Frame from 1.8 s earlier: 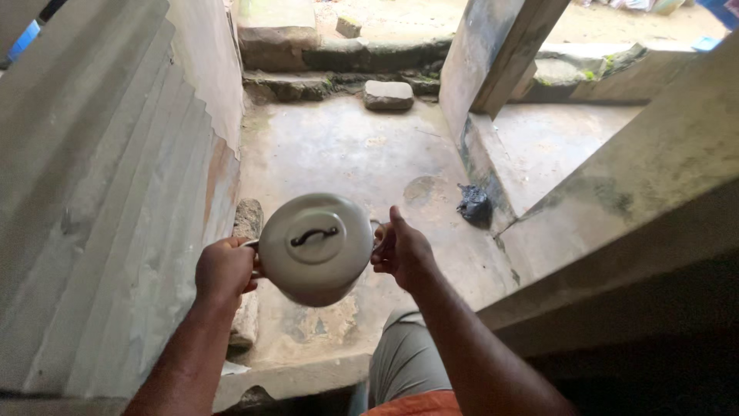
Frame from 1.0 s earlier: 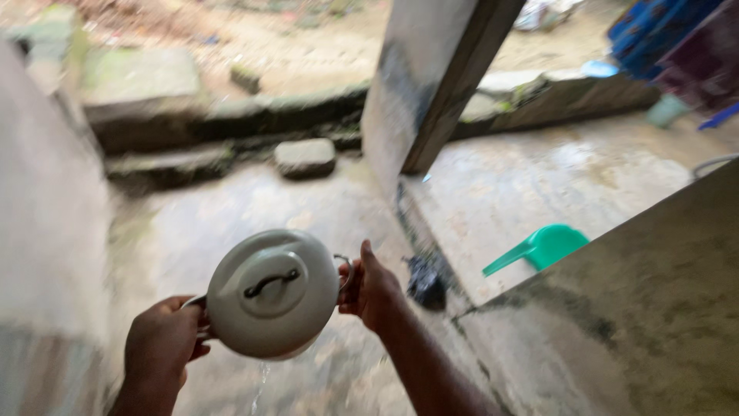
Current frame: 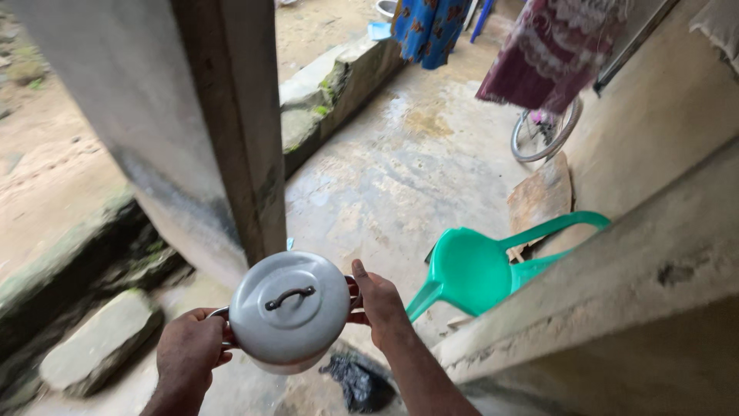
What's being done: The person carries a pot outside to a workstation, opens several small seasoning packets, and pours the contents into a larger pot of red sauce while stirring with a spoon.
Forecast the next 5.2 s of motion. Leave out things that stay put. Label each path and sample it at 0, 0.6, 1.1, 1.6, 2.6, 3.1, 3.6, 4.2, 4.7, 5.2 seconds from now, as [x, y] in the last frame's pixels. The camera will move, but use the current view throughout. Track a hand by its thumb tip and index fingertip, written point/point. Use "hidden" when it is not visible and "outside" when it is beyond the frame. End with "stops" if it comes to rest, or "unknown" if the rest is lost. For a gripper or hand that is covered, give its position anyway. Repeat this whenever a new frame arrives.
small aluminium pot with two handles: [289, 321] [349, 122] [362, 97] [385, 63] [384, 2] outside outside outside outside outside
aluminium pot lid with dark handle: [289, 304] [352, 112] [363, 88] [384, 54] outside outside outside outside outside outside
left hand: [223, 316]/[232, 314] [306, 108]/[309, 109] [329, 82]/[331, 85] [360, 47]/[361, 50] outside outside outside outside outside outside
right hand: [357, 263]/[342, 284] [395, 101]/[387, 110] [393, 82]/[388, 91] [415, 53]/[412, 61] outside/[400, 3] outside outside outside outside outside

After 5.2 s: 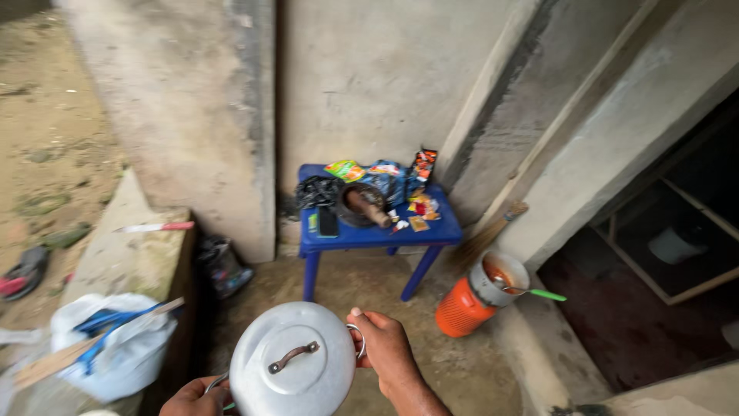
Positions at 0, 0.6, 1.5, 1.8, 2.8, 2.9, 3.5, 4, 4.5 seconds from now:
small aluminium pot with two handles: [292, 370] [421, 228] [440, 207] [431, 207] [374, 225] [373, 224] [369, 199] [370, 194] [372, 192]
aluminium pot lid with dark handle: [292, 359] [428, 205] [450, 155] [415, 149] [344, 159] [341, 160] [351, 163] stops
left hand: [224, 383]/[227, 378] [385, 214]/[384, 222] [410, 204]/[411, 205] [402, 211]/[404, 211] [344, 232]/[345, 236] [342, 232]/[344, 235] [338, 202]/[339, 205] [340, 187]/[338, 192] [345, 180]/[344, 185]
right hand: [357, 310]/[347, 322] [443, 197]/[451, 187] [458, 159]/[455, 152] [419, 149]/[415, 147] [346, 160]/[342, 162] [348, 163]/[346, 161] [389, 167]/[387, 183] [397, 182]/[391, 187] [400, 181]/[395, 186]

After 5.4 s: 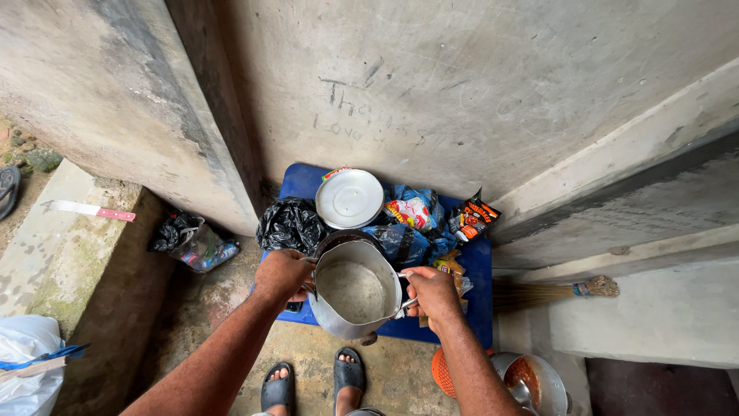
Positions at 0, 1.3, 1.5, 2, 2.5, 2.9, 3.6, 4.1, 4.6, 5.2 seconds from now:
small aluminium pot with two handles: [354, 288] [356, 290] [356, 290] [358, 281] [298, 255] [139, 258] [60, 278] [66, 274] stops
left hand: [311, 267]/[311, 268] [312, 272]/[313, 276] [316, 273]/[313, 283] [308, 272]/[309, 274] [225, 262]/[231, 257] [41, 266]/[54, 263] outside outside outside/[35, 134] [278, 230]/[323, 218]
right hand: [410, 273]/[402, 271] [409, 271]/[401, 272] [410, 270]/[402, 271] [411, 259]/[402, 260] [357, 220]/[347, 222] [180, 220]/[184, 224] [66, 228]/[89, 237] [71, 201]/[107, 213] [169, 126]/[130, 137] [378, 254]/[366, 259]

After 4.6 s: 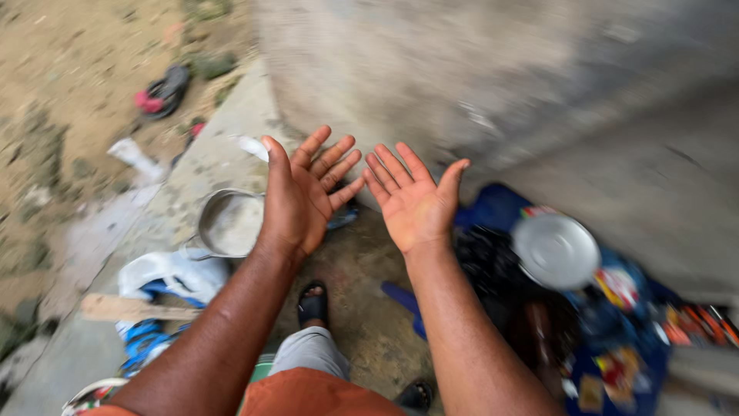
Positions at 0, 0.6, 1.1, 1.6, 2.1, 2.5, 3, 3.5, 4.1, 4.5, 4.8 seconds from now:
wooden pestle: [543, 341] [543, 341] [530, 340] [560, 332] [590, 356] [579, 378] [600, 353] [584, 362] [602, 361] [597, 362] [608, 368]
dark round mortar bowl: [537, 329] [537, 329] [537, 329] [531, 324] [535, 326] [538, 330] [552, 339] [537, 330] stops
left hand: [258, 137]/[325, 125] [593, 352]/[591, 316] [556, 333]/[541, 319] [552, 308]/[528, 302] [560, 317]/[531, 311] [558, 328]/[532, 319] [576, 327]/[552, 324] [544, 321]/[520, 314] [545, 318]/[523, 311] stops
right hand: [471, 161]/[396, 142] [631, 373]/[583, 350] [526, 389]/[552, 355] [594, 372]/[597, 353] [630, 370]/[627, 366] [615, 405]/[620, 375] [624, 367]/[637, 349] [602, 377]/[610, 352] [616, 359]/[631, 344] [601, 368]/[614, 350] [609, 370]/[621, 352]

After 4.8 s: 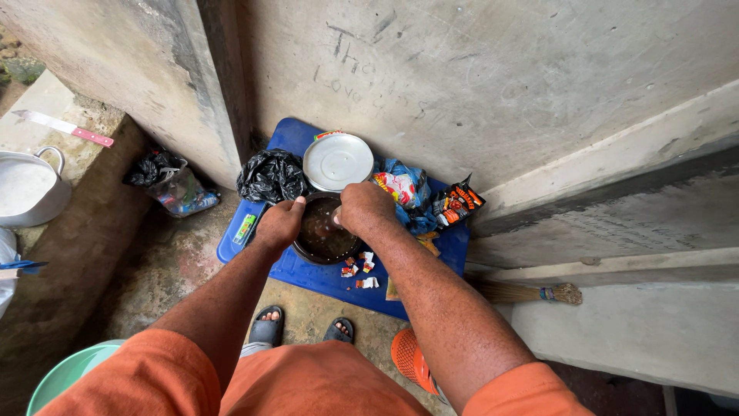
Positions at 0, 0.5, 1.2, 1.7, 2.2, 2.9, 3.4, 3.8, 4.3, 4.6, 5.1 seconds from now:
wooden pestle: [331, 220] [335, 211] [16, 379] outside outside outside outside outside hidden hidden hidden
left hand: [301, 199]/[298, 210] [297, 200]/[294, 209] [169, 235]/[140, 207] outside outside outside outside outside [91, 248]/[123, 230] [272, 218]/[279, 216] [294, 196]/[289, 199]
right hand: [337, 223]/[352, 210] [334, 217]/[352, 209] [113, 225]/[113, 210] outside outside outside outside outside [268, 208]/[226, 207] [387, 215]/[359, 214] [360, 230]/[353, 237]

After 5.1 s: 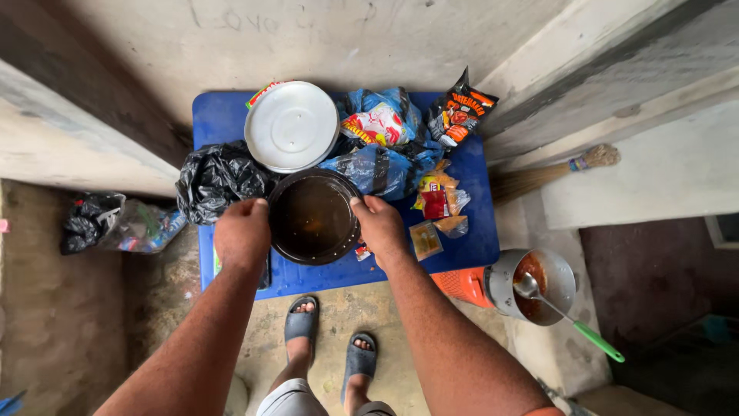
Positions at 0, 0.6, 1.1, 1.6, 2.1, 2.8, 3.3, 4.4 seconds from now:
dark round mortar bowl: [314, 216] [317, 206] [377, 227] [543, 332] [589, 387] [545, 346] [546, 338] [537, 346]
left hand: [255, 197]/[251, 201] [278, 203]/[269, 194] [342, 213]/[328, 203] [526, 322]/[502, 298] [573, 366]/[554, 344] [537, 332]/[518, 325] [536, 311]/[525, 327] [522, 339]/[499, 337]
right hand: [353, 199]/[349, 209] [361, 198]/[356, 190] [448, 208]/[416, 210] [615, 321]/[571, 298] [645, 388]/[617, 368] [580, 335]/[559, 333] [575, 321]/[555, 333] [572, 337]/[549, 330]

